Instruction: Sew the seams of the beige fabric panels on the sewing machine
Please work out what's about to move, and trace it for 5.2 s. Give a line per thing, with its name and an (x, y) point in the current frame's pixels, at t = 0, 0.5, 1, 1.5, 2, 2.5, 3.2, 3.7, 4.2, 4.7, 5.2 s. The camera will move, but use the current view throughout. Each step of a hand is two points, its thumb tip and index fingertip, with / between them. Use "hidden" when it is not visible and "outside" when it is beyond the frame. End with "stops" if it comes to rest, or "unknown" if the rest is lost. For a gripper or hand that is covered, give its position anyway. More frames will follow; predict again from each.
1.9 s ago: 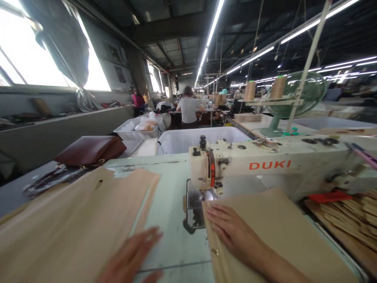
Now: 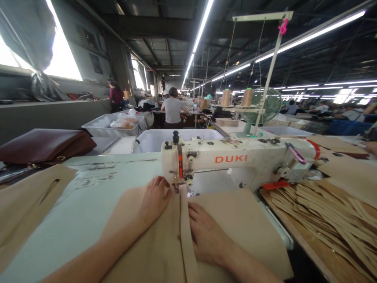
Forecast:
beige fabric panel with zipper: (236, 232) (236, 237) (236, 236) (237, 236) (231, 236) (232, 225) (228, 213) (229, 217) (227, 225) stops
beige fabric panel with slot: (144, 236) (135, 241) (123, 248) (123, 248) (153, 219) (137, 212) (143, 189) (139, 208) (137, 231) outside outside
left hand: (171, 189)/(171, 189) (172, 227)/(176, 210) (171, 224)/(179, 208) (175, 226)/(180, 209) (171, 229)/(177, 213) (176, 225)/(179, 205) (175, 216)/(179, 194) (176, 214)/(180, 195) unknown
right hand: (187, 235)/(176, 223) (182, 233)/(175, 214) (185, 225)/(176, 220) (186, 222)/(178, 221) (185, 204)/(187, 204) (184, 211)/(177, 203) (184, 203)/(177, 195) (185, 203)/(177, 193) outside outside/(181, 270) (192, 265)/(184, 265)

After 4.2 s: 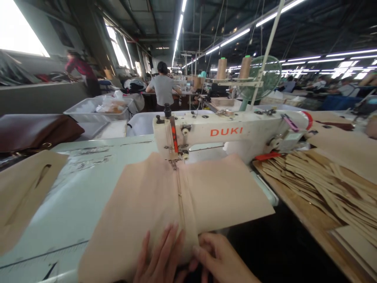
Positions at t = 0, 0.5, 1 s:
beige fabric panel with slot: (138, 201) (132, 218) (128, 213)
right hand: (192, 250)/(195, 263) (199, 235)/(182, 226) (192, 222)/(185, 223)

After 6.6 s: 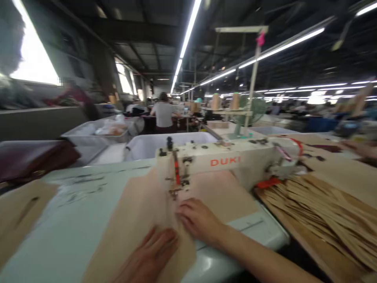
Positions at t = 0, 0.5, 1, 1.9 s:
beige fabric panel with zipper: (218, 198) (211, 197) (209, 193) (202, 187)
beige fabric panel with slot: (141, 224) (134, 218) (132, 211) (132, 202)
left hand: (171, 276)/(179, 244) (162, 249)/(170, 245) (165, 244)/(174, 218) (164, 246)/(172, 206)
right hand: (177, 221)/(170, 217) (177, 230)/(166, 225) (179, 216)/(167, 210) (181, 207)/(168, 203)

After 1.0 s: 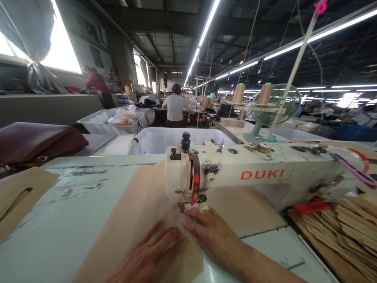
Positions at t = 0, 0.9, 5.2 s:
beige fabric panel with zipper: (236, 211) (227, 201) (245, 219)
beige fabric panel with slot: (138, 224) (141, 209) (216, 279)
left hand: (178, 280)/(191, 244) (176, 278)/(188, 220) (193, 251)/(197, 220)
right hand: (195, 234)/(181, 224) (198, 222)/(182, 215) (344, 131)/(337, 135)

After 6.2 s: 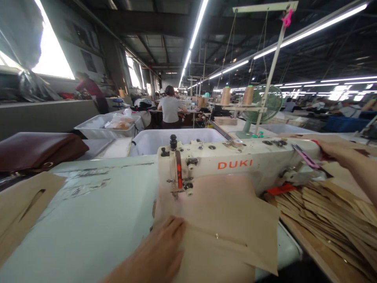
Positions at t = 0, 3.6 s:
beige fabric panel with zipper: (224, 216) (215, 197)
beige fabric panel with slot: (203, 267) (161, 195)
left hand: (177, 249)/(189, 229) (170, 249)/(177, 217)

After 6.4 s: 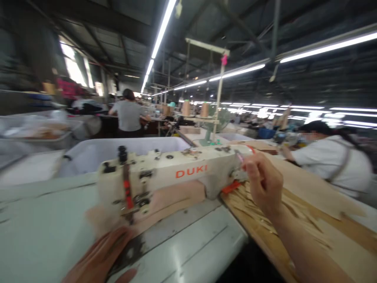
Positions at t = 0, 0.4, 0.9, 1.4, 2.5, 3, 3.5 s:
beige fabric panel with zipper: (168, 201) (174, 198) (172, 200) (173, 199) (191, 234) (186, 269) (186, 275)
beige fabric panel with slot: (97, 220) (102, 217) (102, 214) (103, 213) hidden hidden hidden
left hand: (141, 252)/(143, 223) (123, 279)/(137, 233) (122, 279)/(133, 232) (120, 278)/(132, 229) unknown
right hand: (245, 165)/(242, 170) (141, 232)/(132, 228) (142, 233)/(130, 228) (140, 230)/(129, 227) (176, 277)/(174, 274) outside outside

